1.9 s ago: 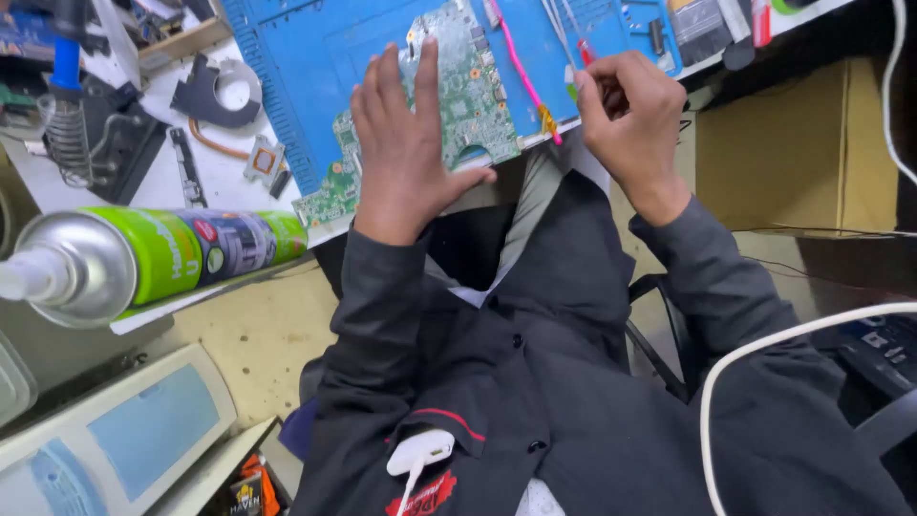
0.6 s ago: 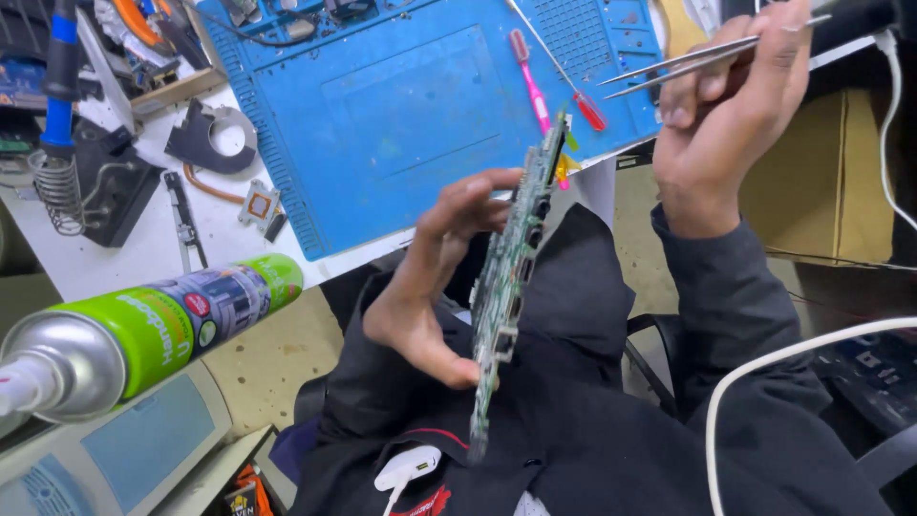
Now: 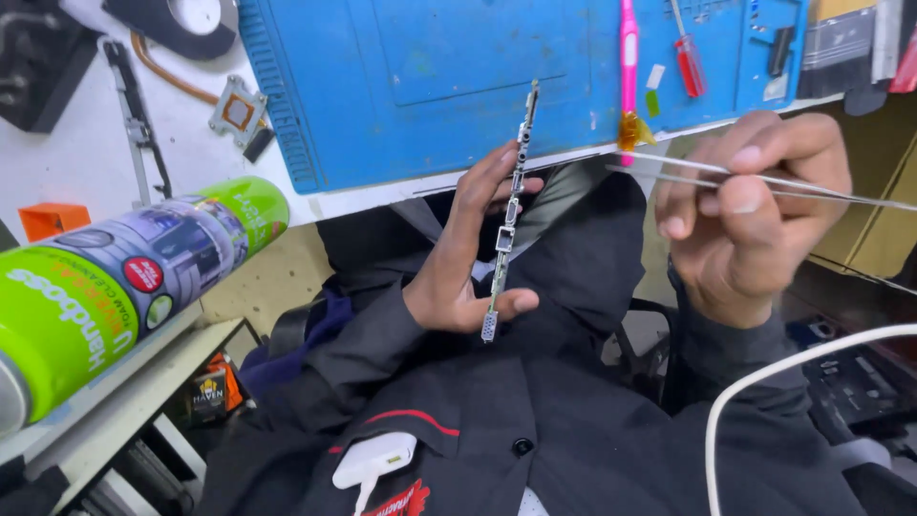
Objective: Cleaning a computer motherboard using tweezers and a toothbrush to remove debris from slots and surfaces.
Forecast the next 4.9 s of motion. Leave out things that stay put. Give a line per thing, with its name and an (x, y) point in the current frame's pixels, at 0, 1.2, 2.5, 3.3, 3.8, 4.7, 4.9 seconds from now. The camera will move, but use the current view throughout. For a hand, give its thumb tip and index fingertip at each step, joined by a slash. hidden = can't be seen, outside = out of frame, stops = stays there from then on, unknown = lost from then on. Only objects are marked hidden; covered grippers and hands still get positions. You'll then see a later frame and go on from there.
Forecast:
green computer motherboard: (510, 212) (453, 200) (457, 202) (455, 204) (470, 205) stops
long metal tweezers: (762, 182) (643, 388) (637, 431) (615, 422) (630, 425) (639, 398) (660, 403)
left hand: (532, 298)/(512, 161) (512, 263)/(422, 150) (512, 266)/(424, 159) (508, 268)/(420, 164) (523, 276)/(430, 164) (525, 264)/(429, 163) (524, 261)/(431, 159)
right hand: (738, 178)/(739, 166) (584, 386)/(582, 340) (553, 383)/(555, 353) (535, 378)/(544, 345) (542, 377)/(550, 349) (586, 370)/(587, 332) (591, 375)/(594, 339)

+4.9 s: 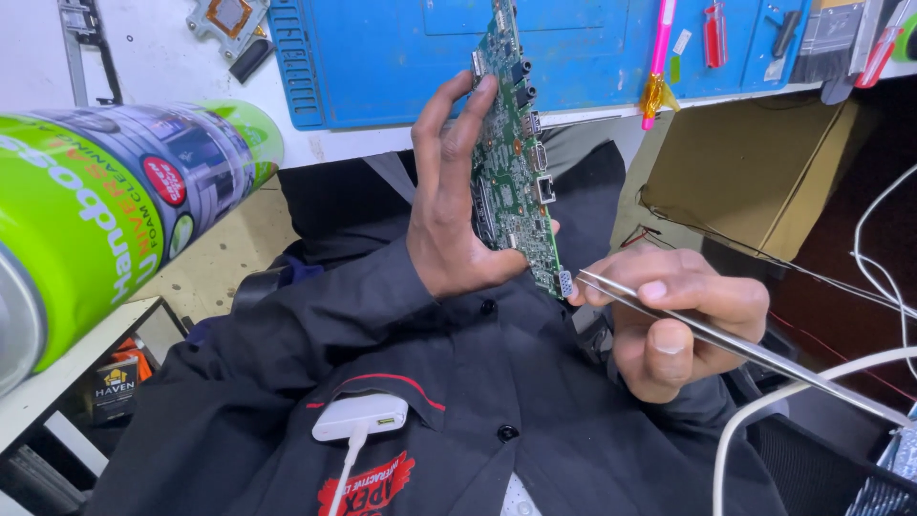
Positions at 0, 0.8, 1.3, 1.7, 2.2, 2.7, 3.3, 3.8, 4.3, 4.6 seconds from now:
long metal tweezers: (745, 348) (733, 355) (724, 354) (701, 320) (731, 338) (734, 329) (743, 292) (742, 278) (742, 283) (736, 276)
right hand: (670, 325)/(662, 291) (653, 325)/(653, 296) (645, 323)/(645, 296) (659, 298)/(651, 272) (664, 320)/(654, 290) (673, 313)/(649, 281) (673, 300)/(632, 271) (683, 295)/(634, 268) (678, 293)/(630, 275) (672, 290)/(620, 274)

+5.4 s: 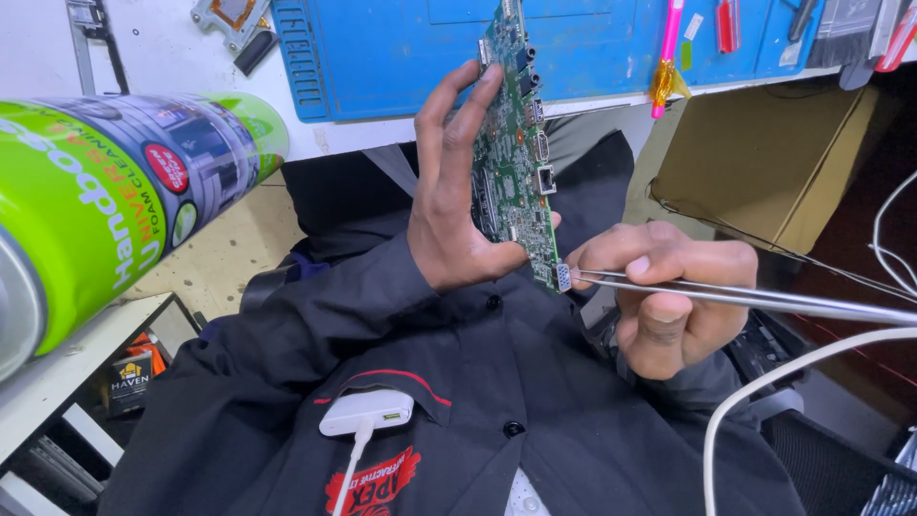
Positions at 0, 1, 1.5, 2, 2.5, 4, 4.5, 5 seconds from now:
long metal tweezers: (752, 298) (739, 377) (706, 399) (655, 413) (651, 415) (690, 143) (662, 175) (647, 175)
right hand: (677, 300)/(653, 270) (646, 336)/(644, 304) (629, 350)/(625, 312) (598, 363)/(603, 315) (592, 349)/(593, 321) (637, 106)/(642, 125) (619, 126)/(627, 123) (613, 130)/(616, 130)

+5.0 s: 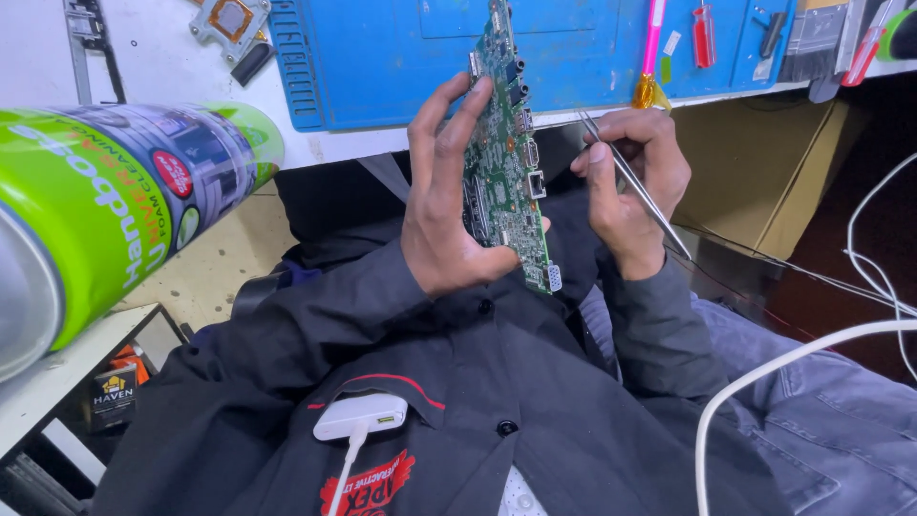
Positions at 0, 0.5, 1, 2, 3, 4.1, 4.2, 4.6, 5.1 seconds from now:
long metal tweezers: (633, 182) (654, 168) (687, 187) (728, 329) (722, 286) (716, 266) (717, 262) (719, 277) (719, 278)
left hand: (547, 216)/(484, 96) (545, 216)/(485, 97) (532, 237)/(476, 107) (536, 221)/(474, 113) (521, 226)/(470, 116) stops
right hand: (600, 139)/(603, 139) (618, 127)/(605, 121) (631, 143)/(616, 149) (647, 318)/(624, 286) (642, 286)/(608, 271) (639, 273)/(605, 269) (636, 270)/(608, 267) (637, 273)/(608, 269) (641, 281)/(613, 272)

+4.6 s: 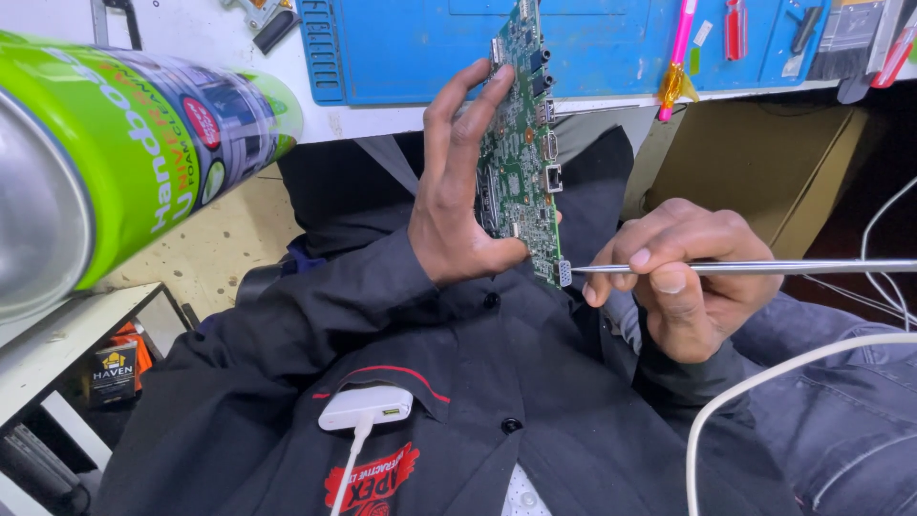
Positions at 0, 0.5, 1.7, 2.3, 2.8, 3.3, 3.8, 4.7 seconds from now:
long metal tweezers: (751, 268) (751, 268) (731, 295) (708, 256) (709, 237) (714, 170) (690, 160) (654, 176)
right hand: (664, 261)/(633, 256) (669, 268)/(638, 259) (663, 293)/(632, 281) (658, 270)/(629, 261) (670, 251)/(644, 250) (668, 130)/(666, 122) (648, 120)/(638, 124) (625, 137)/(626, 124)

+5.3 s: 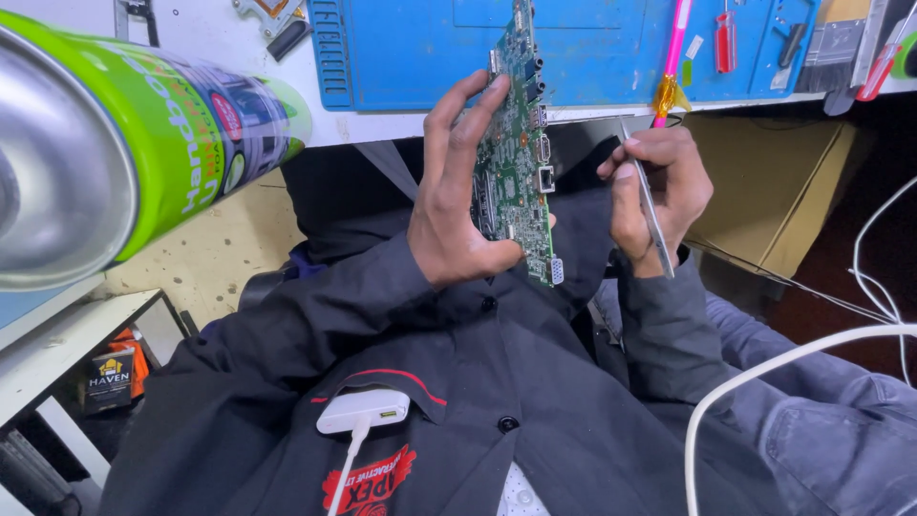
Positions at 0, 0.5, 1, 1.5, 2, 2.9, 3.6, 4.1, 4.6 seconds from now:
long metal tweezers: (646, 199) (661, 181) (680, 205) (750, 278) (735, 276) (736, 302) (709, 333) (705, 331) (718, 321)
right hand: (630, 159)/(630, 155) (646, 138)/(644, 134) (648, 170)/(656, 150) (665, 277)/(647, 244) (677, 285)/(635, 260) (659, 297)/(621, 279) (654, 318)/(622, 298) (664, 321)/(634, 297) (667, 315)/(631, 290)

